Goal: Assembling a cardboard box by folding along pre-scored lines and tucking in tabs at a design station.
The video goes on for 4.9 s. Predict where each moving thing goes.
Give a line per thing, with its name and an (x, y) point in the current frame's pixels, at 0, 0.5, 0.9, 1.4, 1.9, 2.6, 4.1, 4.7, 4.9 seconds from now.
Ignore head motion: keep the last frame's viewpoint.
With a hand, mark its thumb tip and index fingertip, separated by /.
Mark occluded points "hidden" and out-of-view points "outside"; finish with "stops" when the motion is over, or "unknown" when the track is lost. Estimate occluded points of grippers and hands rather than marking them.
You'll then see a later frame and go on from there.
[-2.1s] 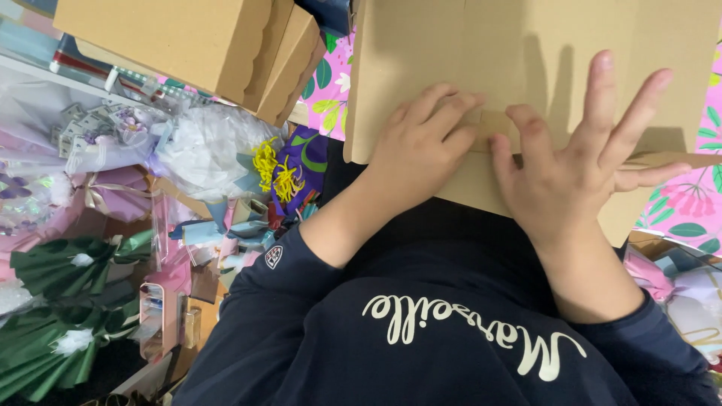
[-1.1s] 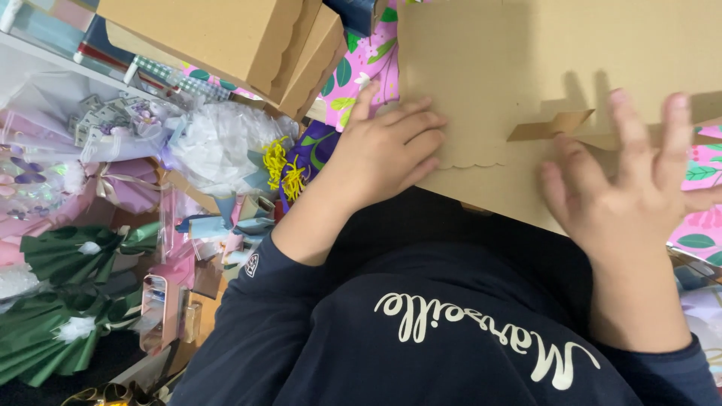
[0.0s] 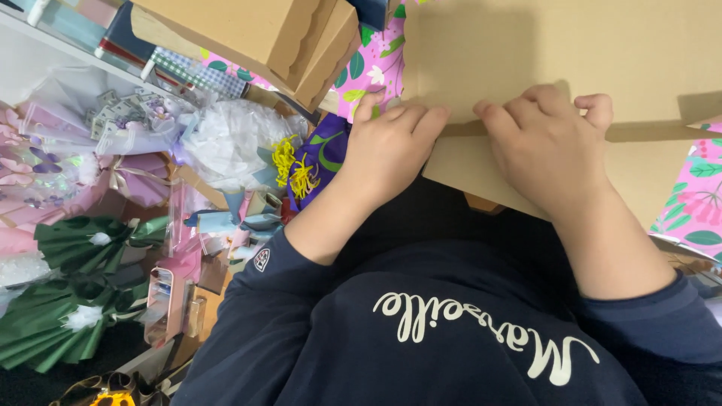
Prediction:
flat brown die-cut cardboard box blank: (587, 59) (585, 58) (587, 59) (591, 56) (581, 55) (586, 58) (619, 84) (588, 68) (586, 67)
left hand: (412, 125)/(436, 123) (435, 133)/(429, 135) (452, 166)/(451, 134) (413, 167)/(414, 132) (423, 139)/(416, 139) (431, 133)/(428, 134) (490, 208)/(518, 186) (583, 233)/(558, 213) (566, 235)/(556, 203)
right hand: (511, 115)/(488, 115) (502, 118)/(494, 130) (482, 156)/(468, 128) (488, 144)/(497, 121) (484, 140)/(494, 119) (493, 156)/(484, 133) (639, 226)/(675, 202) (715, 229)/(720, 204) (588, 217)/(596, 212)

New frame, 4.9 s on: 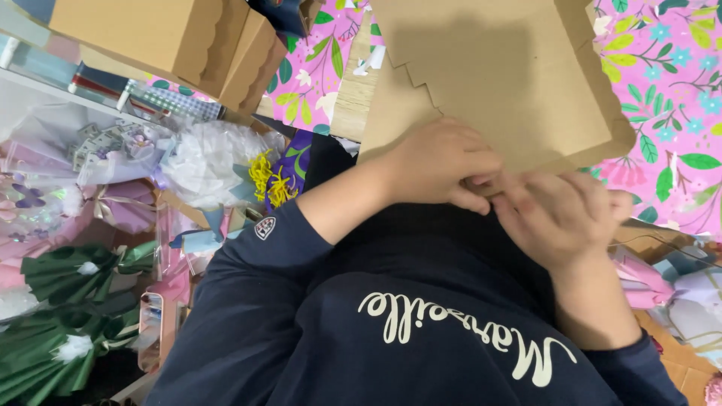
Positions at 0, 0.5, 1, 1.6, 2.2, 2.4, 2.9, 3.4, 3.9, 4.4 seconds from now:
flat brown die-cut cardboard box blank: (474, 47) (506, 46) (524, 42) (522, 17) (455, 86) (451, 86) (452, 81) (451, 87) (450, 84) (450, 76)
left hand: (486, 208)/(469, 178) (473, 145)/(494, 96) (491, 121)/(517, 63) (446, 16)/(483, 13) (397, 141)/(412, 127) (430, 177)/(417, 132) (492, 152)/(501, 159) (491, 157)/(500, 163) (499, 135)/(520, 136) (515, 129)/(510, 107)
right hand: (503, 188)/(510, 183) (612, 188)/(602, 180) (654, 175)/(643, 173) (620, 170)/(622, 161) (589, 164)/(578, 159) (573, 156)/(572, 159) (589, 156)/(584, 153) (566, 157)/(569, 150) (558, 148)/(560, 142) (557, 144)/(558, 152)

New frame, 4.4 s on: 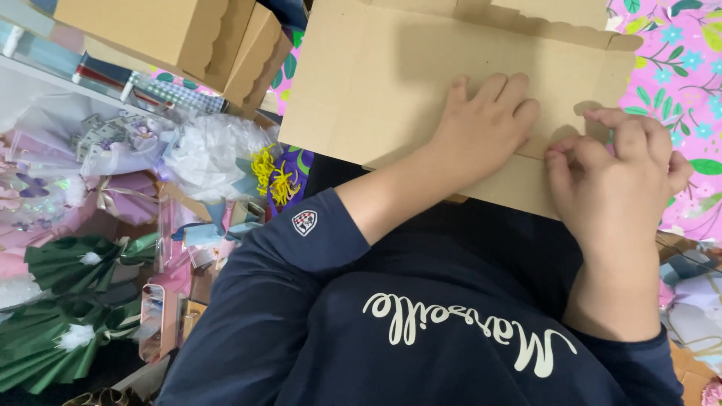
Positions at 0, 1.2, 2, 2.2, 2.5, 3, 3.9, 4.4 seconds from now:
flat brown die-cut cardboard box blank: (457, 77) (451, 78) (490, 70) (490, 66) (483, 61) (485, 51) (519, 62) (508, 58)
left hand: (521, 131)/(517, 109) (417, 98)/(433, 90) (398, 180)/(403, 133) (408, 163)/(408, 139) (402, 128)/(405, 100) (396, 99)/(393, 70) (379, 191)/(386, 129) (385, 154)/(382, 136)
right hand: (563, 148)/(564, 156) (465, 123)/(472, 108) (472, 159)/(499, 115) (444, 192)/(452, 147) (458, 117)/(448, 105) (451, 93)/(466, 67) (482, 102)/(482, 105) (420, 148)/(418, 120)

